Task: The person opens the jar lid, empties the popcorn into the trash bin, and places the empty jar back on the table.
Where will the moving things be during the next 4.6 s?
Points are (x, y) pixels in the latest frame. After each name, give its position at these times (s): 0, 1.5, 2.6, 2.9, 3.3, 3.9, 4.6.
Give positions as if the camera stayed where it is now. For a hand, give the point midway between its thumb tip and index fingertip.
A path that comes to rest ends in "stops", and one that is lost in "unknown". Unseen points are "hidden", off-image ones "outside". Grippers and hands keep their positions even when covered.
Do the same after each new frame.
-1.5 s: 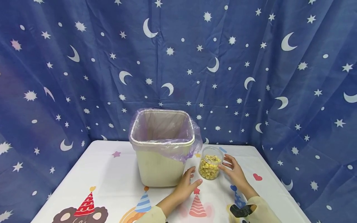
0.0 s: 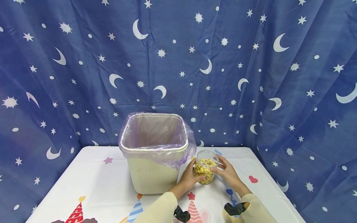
clear plastic popcorn jar: (205, 169) (198, 195) (184, 212) stops
clear round jar lid: (207, 157) (200, 183) (185, 201) stops
left hand: (199, 167) (192, 192) (179, 206) stops
right hand: (213, 160) (206, 185) (192, 200) stops

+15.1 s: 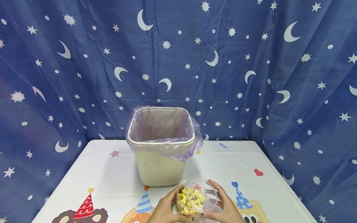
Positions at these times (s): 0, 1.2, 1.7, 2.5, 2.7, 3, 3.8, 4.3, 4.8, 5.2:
clear round jar lid: (202, 196) (221, 187) (228, 185) (232, 187) (232, 188) (231, 189) (232, 191) (232, 190) (231, 185) (230, 178)
right hand: (204, 193) (224, 186) (230, 185) (236, 186) (235, 187) (234, 187) (233, 191) (233, 190) (233, 185) (232, 178)

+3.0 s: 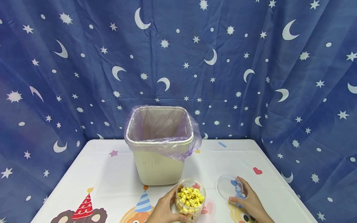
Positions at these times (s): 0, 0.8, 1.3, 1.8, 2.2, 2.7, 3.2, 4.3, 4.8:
clear round jar lid: (230, 188) (231, 189) (231, 189) (230, 184) (229, 177) (228, 174) (227, 174) (226, 176) (226, 176)
left hand: (184, 199) (184, 199) (184, 199) (184, 198) (184, 199) (184, 198) (184, 198) (176, 196) (175, 198)
right hand: (233, 186) (232, 189) (232, 189) (232, 183) (231, 177) (229, 174) (229, 174) (207, 120) (187, 120)

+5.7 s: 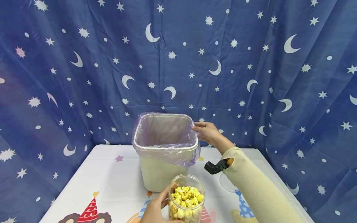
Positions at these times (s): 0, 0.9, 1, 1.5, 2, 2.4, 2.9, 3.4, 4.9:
clear plastic popcorn jar: (186, 201) (150, 163) (145, 157) (131, 133) (127, 118) (131, 118) (131, 117) (133, 117) (138, 118)
left hand: (179, 197) (144, 160) (140, 154) (125, 130) (124, 118) (128, 116) (129, 116) (131, 117) (138, 117)

